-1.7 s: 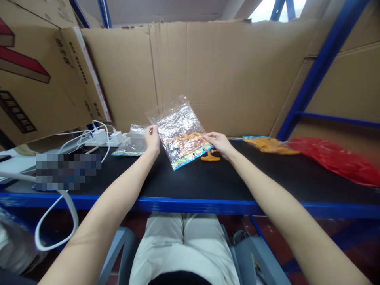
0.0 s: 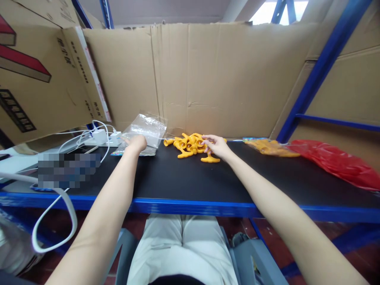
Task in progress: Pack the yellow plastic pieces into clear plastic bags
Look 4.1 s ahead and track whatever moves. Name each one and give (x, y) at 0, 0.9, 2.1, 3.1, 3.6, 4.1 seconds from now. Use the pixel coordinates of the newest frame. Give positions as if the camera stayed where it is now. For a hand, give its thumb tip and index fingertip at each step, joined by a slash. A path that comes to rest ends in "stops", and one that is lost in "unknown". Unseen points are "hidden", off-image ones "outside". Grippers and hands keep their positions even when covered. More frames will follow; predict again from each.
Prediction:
empty clear plastic bag with colorful header: (145, 131) (139, 139) (136, 143) stops
clear bag filled with yellow pieces: (270, 147) (270, 147) (270, 147) (258, 148) stops
left hand: (143, 145)/(146, 144) (155, 147)/(147, 146) (183, 150)/(183, 149) (184, 148)/(185, 150) (182, 147)/(182, 147) (168, 149)/(169, 140)
right hand: (205, 141)/(201, 137) (202, 152)/(200, 151) (217, 140)/(215, 141) unknown

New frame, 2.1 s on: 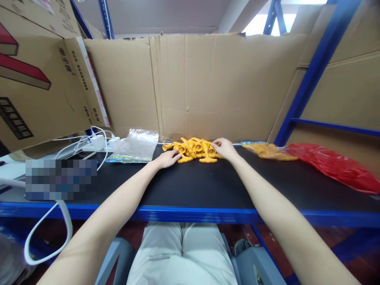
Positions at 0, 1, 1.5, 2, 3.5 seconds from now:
clear bag filled with yellow pieces: (268, 151) (257, 152) (252, 153) (254, 154) (225, 130)
yellow T-shaped plastic piece: (168, 146) (168, 146) (168, 146) (169, 146) (175, 151)
left hand: (182, 154)/(182, 153) (183, 153)/(184, 154) (181, 151)/(181, 151) (167, 154)/(168, 144) (175, 156)/(178, 149)

